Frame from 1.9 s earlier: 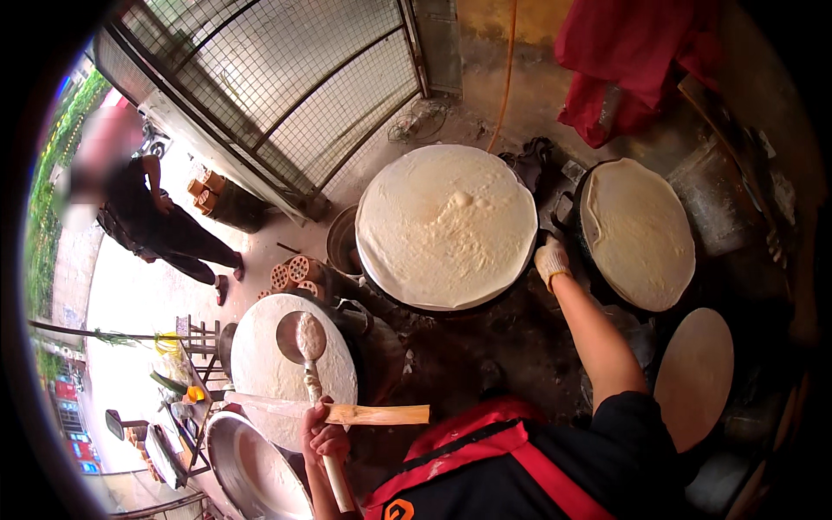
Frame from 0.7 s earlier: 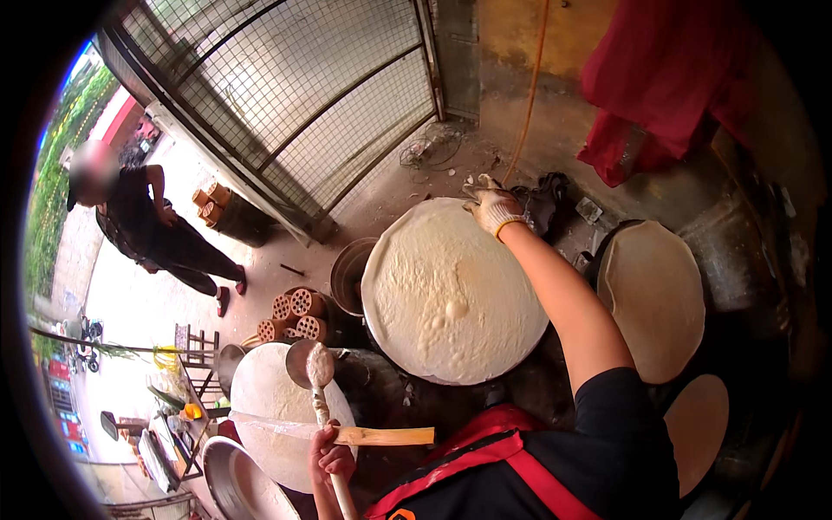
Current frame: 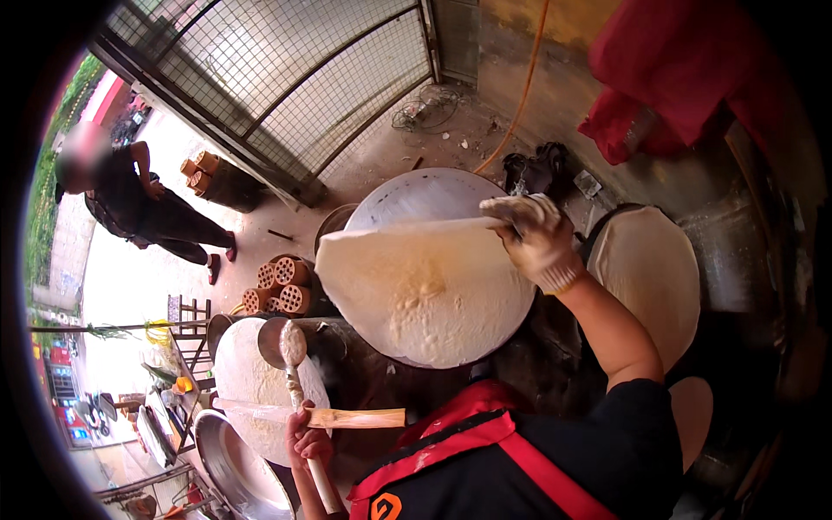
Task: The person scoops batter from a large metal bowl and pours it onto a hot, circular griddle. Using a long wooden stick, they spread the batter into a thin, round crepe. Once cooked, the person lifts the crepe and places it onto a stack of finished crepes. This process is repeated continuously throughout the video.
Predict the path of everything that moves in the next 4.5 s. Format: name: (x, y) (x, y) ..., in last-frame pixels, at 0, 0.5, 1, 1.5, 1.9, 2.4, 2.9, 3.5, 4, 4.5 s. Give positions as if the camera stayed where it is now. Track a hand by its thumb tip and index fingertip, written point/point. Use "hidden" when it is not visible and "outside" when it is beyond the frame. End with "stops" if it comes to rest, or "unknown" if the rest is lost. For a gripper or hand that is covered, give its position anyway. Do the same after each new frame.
metal ladle with wooden handle: (295, 390) (290, 414) outside outside outside outside (265, 495) (255, 486) outside (212, 504)
long flat wooden spreader stick: (312, 417) (273, 424) outside outside outside outside (252, 487) (276, 500) outside (229, 452)
large thin round crepe: (422, 286) outside outside outside outside outside hidden hidden hidden hidden
left hand: (297, 412)/(299, 406) (284, 428)/(287, 430) outside outside outside outside (269, 500)/(267, 500) (259, 486)/(257, 494) outside (220, 506)/(221, 507)
right hand: (500, 226)/(492, 207) outside unknown

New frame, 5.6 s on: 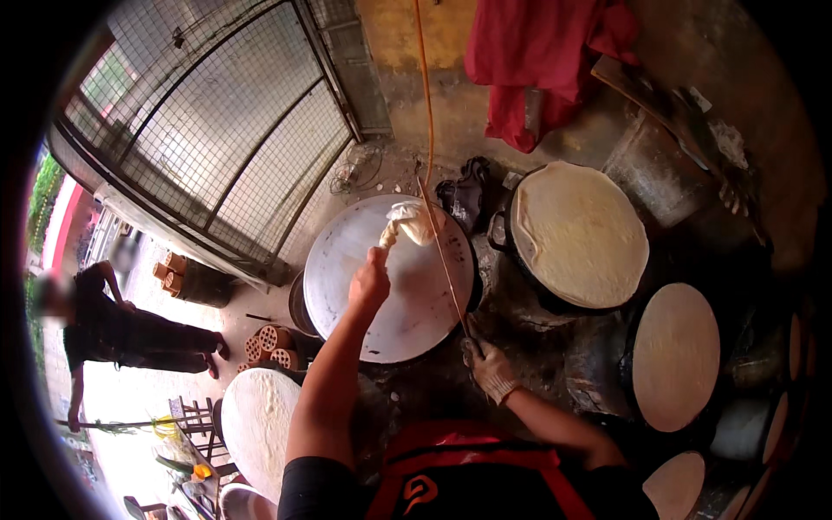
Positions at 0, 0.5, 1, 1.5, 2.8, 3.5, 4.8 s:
metal ladle with wooden handle: (387, 239) (322, 256) (333, 271) (265, 262) (278, 417) (293, 434) (265, 449)
long flat wooden spreader stick: (445, 263) (389, 242) (411, 264) (415, 241) (395, 297) (376, 282) (372, 362)
left hand: (381, 267)/(377, 257) (341, 267)/(334, 267) (344, 282)/(341, 282) (289, 281)/(284, 276) (295, 409)/(292, 414) (308, 423)/(304, 428) (279, 450)/(276, 450)
right hand: (466, 342)/(467, 336) (402, 295)/(408, 279) (427, 318)/(430, 299) (438, 305)/(438, 285) (468, 277)/(452, 279) (446, 253)/(432, 258) (441, 415)/(428, 388)

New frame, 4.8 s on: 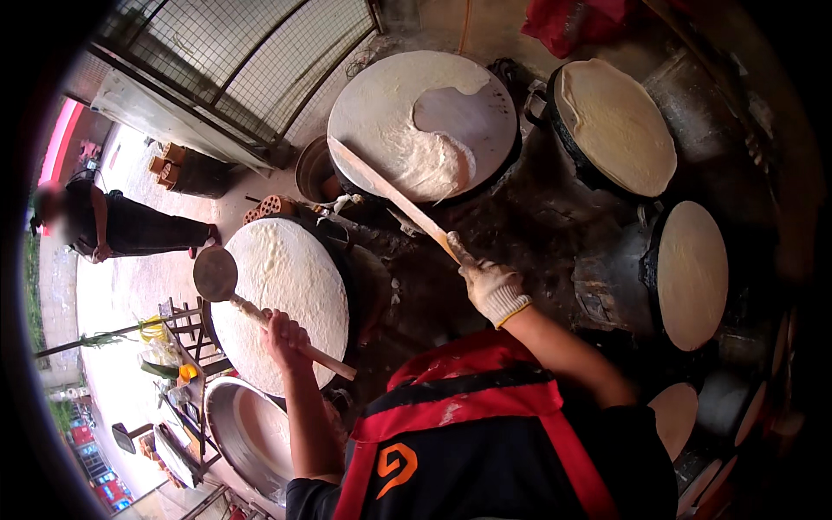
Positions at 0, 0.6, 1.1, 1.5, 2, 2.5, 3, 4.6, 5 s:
metal ladle with wooden handle: (257, 312) (284, 311) (314, 303) (335, 303) (374, 264) (404, 221) (379, 171) (327, 287) (426, 299)
long flat wooden spreader stick: (399, 201) (460, 201) (507, 154) (501, 122) (498, 91) (448, 135) (486, 130) (479, 166) (381, 289)
left hand: (274, 314)/(271, 314) (306, 311)/(301, 312) (339, 304)/(332, 307) (361, 299)/(355, 304) (399, 273)/(389, 266) (425, 234)/(420, 235) (390, 171)/(387, 184) (331, 303)/(338, 305) (424, 296)/(423, 319)
right hand: (469, 271)/(459, 236) (524, 268)/(517, 237) (561, 218)/(553, 193) (554, 185)/(549, 160) (507, 160)/(505, 143) (491, 190)/(489, 168) (524, 200)/(514, 195) (504, 249)/(505, 220) (476, 335)/(470, 308)

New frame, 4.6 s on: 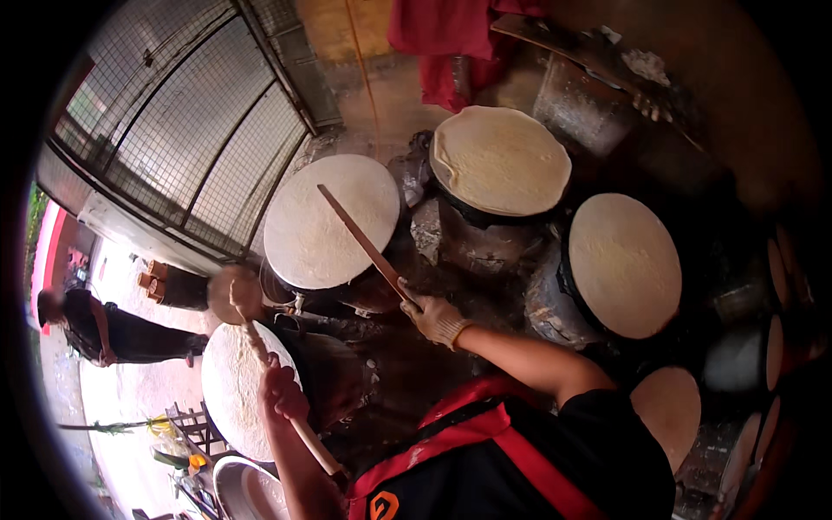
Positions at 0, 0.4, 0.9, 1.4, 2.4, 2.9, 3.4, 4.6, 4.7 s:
metal ladle with wooden handle: (261, 354) (333, 355) (365, 253) (386, 209) (366, 375) (494, 518) outside outside outside
long flat wooden spreader stick: (367, 246) (298, 352) (373, 275) (396, 230) (362, 393) outside outside outside outside
large thin round crepe with folded edge: (501, 160) (501, 160) (499, 167) (501, 171) (556, 466) hidden outside outside outside
left hand: (267, 365)/(269, 365) (335, 354)/(331, 370) (359, 267)/(362, 265) (384, 226)/(385, 220) (357, 383)/(350, 391) (478, 517)/outside outside outside outside
right hand: (403, 307)/(403, 283) (377, 377)/(376, 358) (531, 132)/(535, 128) (531, 115)/(535, 116) (633, 495)/(645, 488) unknown

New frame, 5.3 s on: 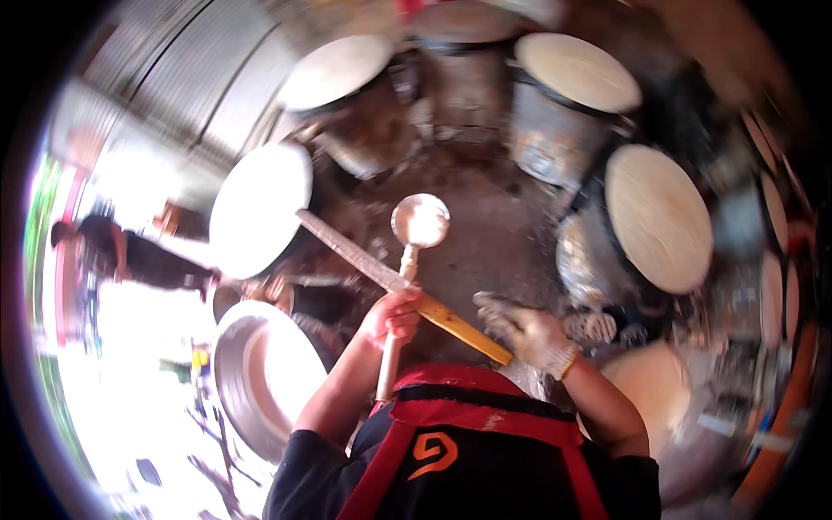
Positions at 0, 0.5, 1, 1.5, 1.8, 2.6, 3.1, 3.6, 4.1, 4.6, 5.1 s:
metal ladle with wooden handle: (407, 277) (294, 400) (317, 396) (278, 353) (218, 386) (250, 359) (379, 98) (495, 14) (452, 0) (439, 8) (439, 7)
long flat wooden spreader stick: (404, 289) (285, 373) (299, 361) (301, 344) (261, 350) (299, 202) (487, 75) (538, 40) (510, 29) (514, 30) (472, 20)
left hand: (412, 290)/(401, 301) (300, 391)/(303, 398) (325, 392)/(325, 395) (280, 352)/(283, 363) (226, 386)/(228, 389) (260, 359)/(260, 365) (379, 107)/(376, 108) (501, 20)/(497, 20) (459, 9)/(454, 5) (444, 15)/(443, 11) (442, 14)/(441, 10)
right hand: (497, 325)/(487, 300) (325, 377)/(318, 365) (331, 372)/(335, 361) (348, 359)/(340, 342) (340, 348)/(315, 332) (361, 258)/(358, 246) (508, 129)/(503, 130) (538, 77)/(536, 72) (507, 49)/(511, 49) (498, 49)/(505, 47) (481, 41)/(480, 35)

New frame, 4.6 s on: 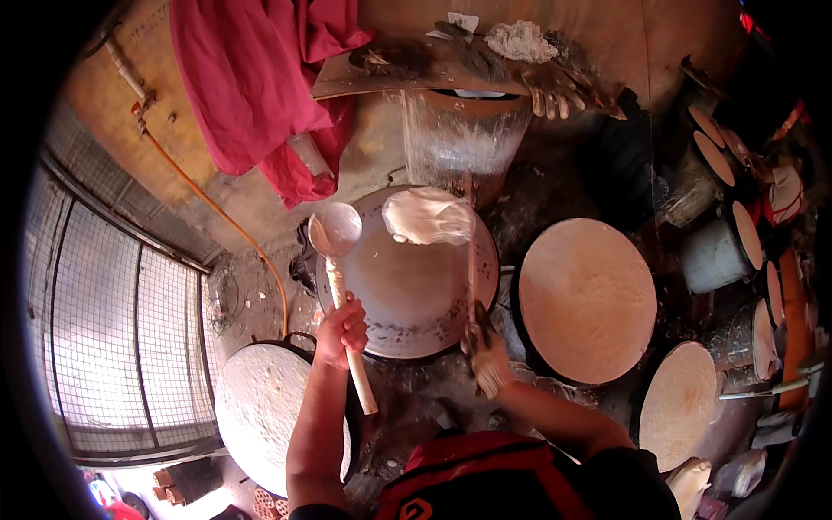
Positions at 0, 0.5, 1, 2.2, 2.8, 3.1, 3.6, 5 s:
metal ladle with wooden handle: (339, 290) (335, 281) (295, 356) (309, 469) (319, 468) (326, 477) (325, 459) (326, 511)
long flat wooden spreader stick: (471, 260) (395, 263) (401, 253) (403, 244) (436, 290) (399, 273) (495, 320) (485, 317)
left hand: (355, 302)/(350, 297) (349, 297)/(344, 291) (317, 365)/(311, 362) (323, 456)/(319, 461) (332, 456)/(326, 461) (338, 465)/(334, 470) (337, 448)/(333, 451) (347, 506)/(340, 508)
right hand: (466, 325)/(469, 303) (430, 315)/(422, 294) (453, 302)/(442, 285) (472, 264)/(457, 264) (517, 259)/(499, 261) (474, 258)/(463, 261) (591, 305)/(570, 298) (523, 379)/(515, 357)

